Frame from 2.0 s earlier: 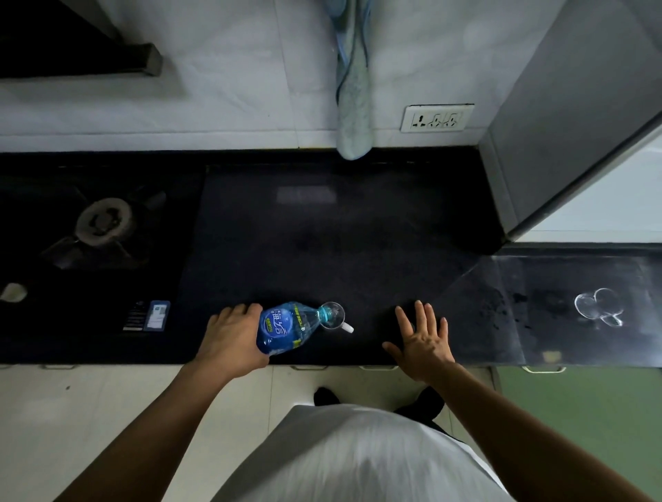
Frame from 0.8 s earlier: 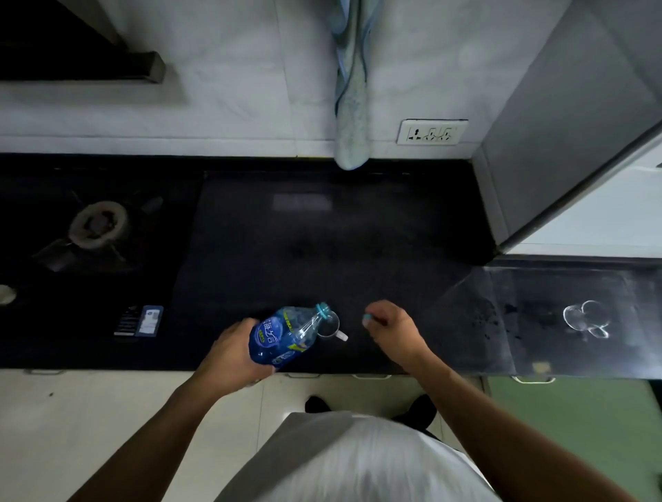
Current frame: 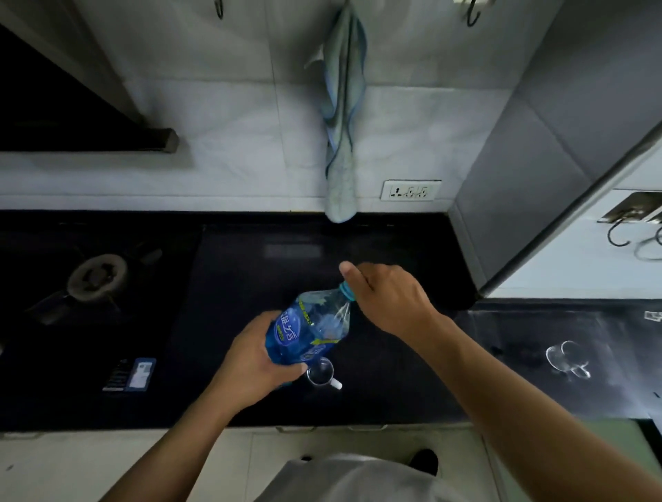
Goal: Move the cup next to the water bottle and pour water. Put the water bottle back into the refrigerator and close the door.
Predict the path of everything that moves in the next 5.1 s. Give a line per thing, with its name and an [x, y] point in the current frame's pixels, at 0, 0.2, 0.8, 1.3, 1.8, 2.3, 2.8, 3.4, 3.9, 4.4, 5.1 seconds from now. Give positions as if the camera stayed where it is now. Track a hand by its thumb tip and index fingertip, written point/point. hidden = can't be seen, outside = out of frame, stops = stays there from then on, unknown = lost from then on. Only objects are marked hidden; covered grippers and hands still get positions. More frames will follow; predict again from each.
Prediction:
blue plastic water bottle: [305, 328] [309, 317] [329, 292] [359, 320] [401, 286] [440, 291] [304, 348] hidden hidden hidden hidden
light blue bottle cap: [348, 291] [351, 271] [386, 250] [423, 248] [461, 247] [498, 245] [243, 257] hidden hidden hidden hidden
left hand: [303, 371]/[293, 323] [308, 362]/[296, 311] [321, 336]/[317, 282] [341, 358]/[353, 297] [389, 329]/[378, 269] [444, 343]/[419, 284] [363, 386]/[281, 342] unknown
right hand: [341, 267]/[361, 295] [349, 278]/[337, 269] [377, 253]/[386, 258] [425, 248]/[442, 280] [450, 226]/[480, 267] [495, 214]/[502, 263] [349, 301]/[318, 349] outside unknown

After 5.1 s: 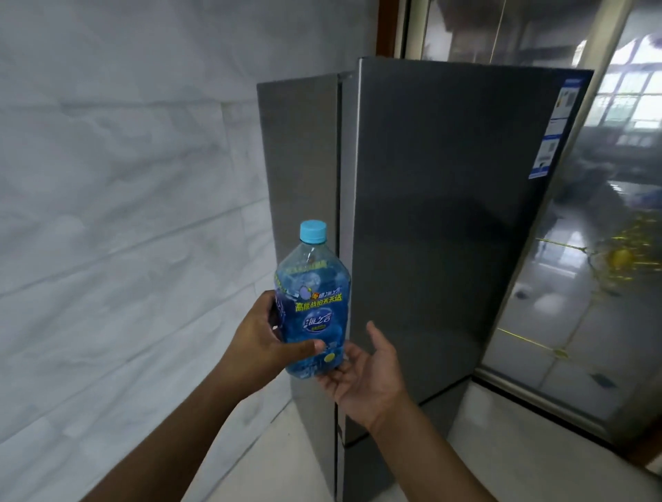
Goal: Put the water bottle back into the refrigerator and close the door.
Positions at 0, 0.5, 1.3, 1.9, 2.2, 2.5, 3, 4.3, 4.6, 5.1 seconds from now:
blue plastic water bottle: [312, 306] [297, 221] [285, 223] [361, 227] [432, 238] [468, 230] [520, 238] [422, 196] [427, 191] [432, 194]
light blue bottle cap: [312, 231] [299, 153] [284, 158] [369, 148] [450, 151] [487, 142] [533, 162] [422, 167] [428, 162] [438, 160]
dark gray upper refrigerator door: [440, 243] [440, 243] [442, 236] [551, 301] [579, 296] [606, 295] outside outside outside outside
left hand: [322, 348]/[300, 301] [301, 254]/[291, 222] [295, 250]/[281, 225] [354, 266]/[361, 230] [430, 289]/[431, 244] [475, 275]/[456, 234] [548, 279]/[500, 243] [431, 214]/[412, 200] [437, 201]/[421, 193] [630, 183]/[631, 176]
right hand: [362, 322]/[325, 339] [328, 259]/[318, 265] [325, 268]/[323, 251] [473, 297]/[485, 259] [529, 287]/[566, 253] [581, 240]/[602, 240] [639, 216]/outside [587, 193]/[624, 194] [586, 191]/[623, 190] [608, 211]/[628, 188]

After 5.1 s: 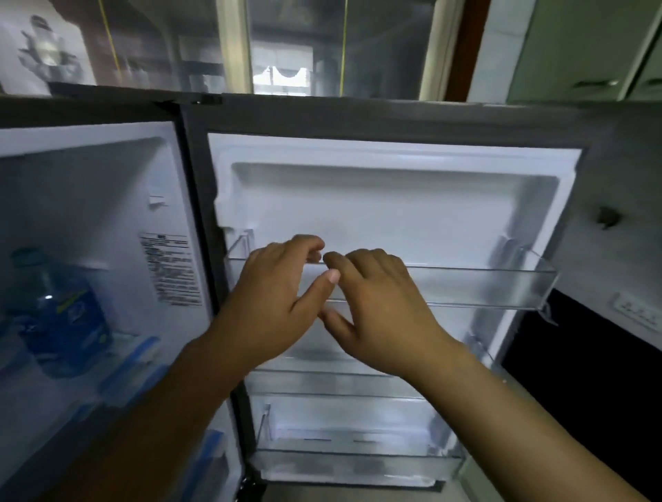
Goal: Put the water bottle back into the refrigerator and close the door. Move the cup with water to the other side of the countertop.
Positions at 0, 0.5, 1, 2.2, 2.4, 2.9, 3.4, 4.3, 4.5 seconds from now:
dark gray upper refrigerator door: [378, 305] [425, 364] outside outside outside outside outside hidden hidden
left hand: [332, 272]/[326, 250] [559, 388]/[479, 368] outside unknown
right hand: [322, 307]/[328, 263] outside outside unknown

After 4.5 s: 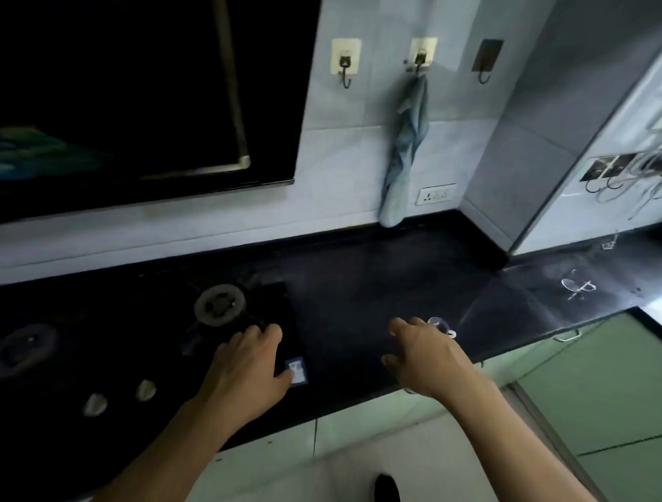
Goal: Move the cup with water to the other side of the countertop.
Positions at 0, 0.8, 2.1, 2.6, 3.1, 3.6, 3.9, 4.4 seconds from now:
small clear cup with handle: [439, 327] [437, 328] [366, 325] [224, 401] outside outside outside outside
left hand: [297, 361]/[282, 339] [417, 343]/[401, 327] [372, 340]/[369, 331] [228, 424]/[228, 410] outside outside outside outside
right hand: [383, 352]/[392, 333] [457, 332]/[459, 331] [387, 327]/[392, 335] [248, 398]/[259, 408] outside outside outside outside

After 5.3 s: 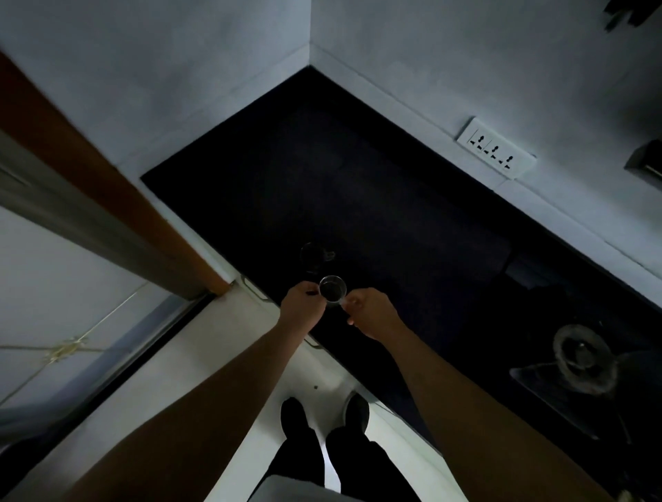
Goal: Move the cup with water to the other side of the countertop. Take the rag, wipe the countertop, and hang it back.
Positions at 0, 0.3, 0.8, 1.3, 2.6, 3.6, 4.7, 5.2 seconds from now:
left hand: [323, 299]/[327, 293] [326, 301]/[327, 296] [348, 300]/[340, 300] [566, 458]/[552, 412] outside unknown
right hand: [348, 302]/[346, 312] [344, 302]/[347, 309] [416, 336]/[415, 318] outside/[633, 456] unknown

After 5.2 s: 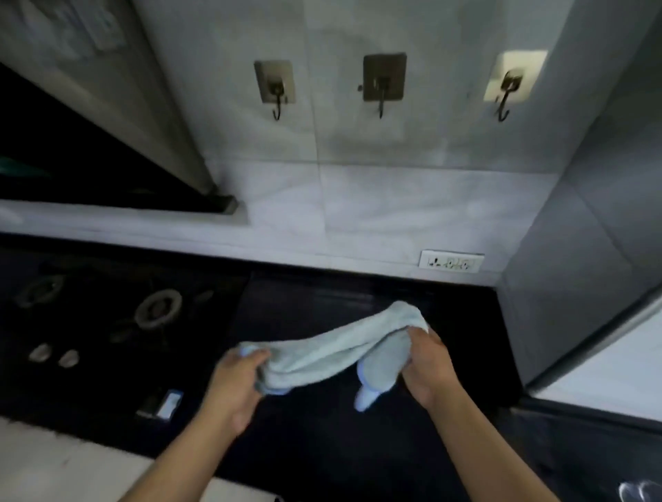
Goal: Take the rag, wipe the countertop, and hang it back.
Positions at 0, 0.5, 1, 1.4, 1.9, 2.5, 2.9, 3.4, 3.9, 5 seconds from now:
light blue rag: [336, 350] [382, 415] [400, 423] [381, 338] [331, 351] [288, 392] [354, 388] [329, 344] [402, 397] [309, 378]
left hand: [264, 355]/[273, 356] [328, 431]/[320, 407] [251, 426]/[221, 414] [250, 424]/[220, 411] [248, 425]/[219, 410] [248, 425]/[219, 412] [248, 423]/[219, 410] [248, 424]/[219, 411] [249, 426]/[221, 412] [324, 337]/[325, 344]
right hand: [402, 326]/[387, 324] [388, 419]/[387, 403] [395, 458]/[415, 417] [375, 346]/[396, 331] [338, 371]/[343, 355] [298, 418]/[297, 394] [344, 414]/[369, 396] [324, 362]/[342, 346] [415, 429]/[441, 415] [320, 352]/[324, 359]

